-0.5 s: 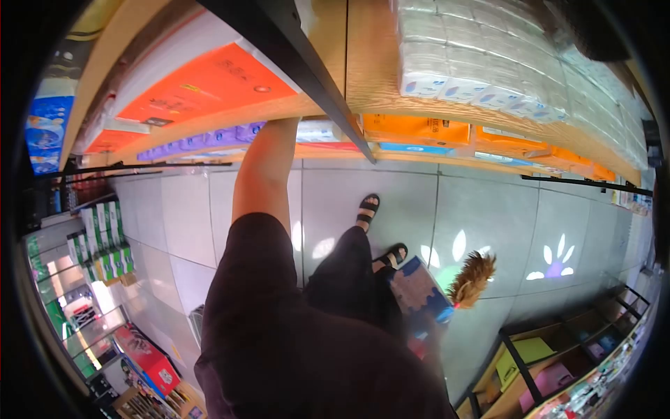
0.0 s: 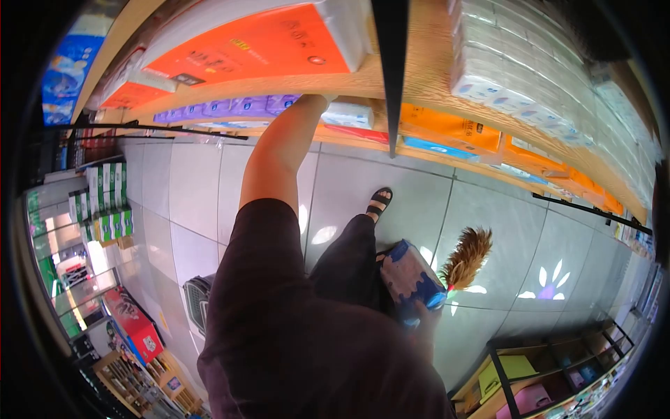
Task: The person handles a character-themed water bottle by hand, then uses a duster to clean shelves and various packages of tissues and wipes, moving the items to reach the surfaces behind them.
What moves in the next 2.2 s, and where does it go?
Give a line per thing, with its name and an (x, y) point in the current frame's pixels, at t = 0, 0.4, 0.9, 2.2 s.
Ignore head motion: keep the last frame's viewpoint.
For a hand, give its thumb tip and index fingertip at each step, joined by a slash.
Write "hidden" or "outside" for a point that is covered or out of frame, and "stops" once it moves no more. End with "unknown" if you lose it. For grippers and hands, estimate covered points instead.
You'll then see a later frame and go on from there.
brown feather duster: (466, 262) (474, 274) (475, 273) (520, 310)
blue and brown character-themed water bottle: (410, 279) (421, 290) (421, 290) (435, 365)
left hand: (356, 97)/(350, 74) (347, 127)/(350, 89) (345, 119)/(345, 99) (404, 358)/(446, 330)
right hand: (416, 303)/(437, 293) (426, 312)/(449, 302) (425, 311)/(445, 304) (449, 398)/(486, 364)

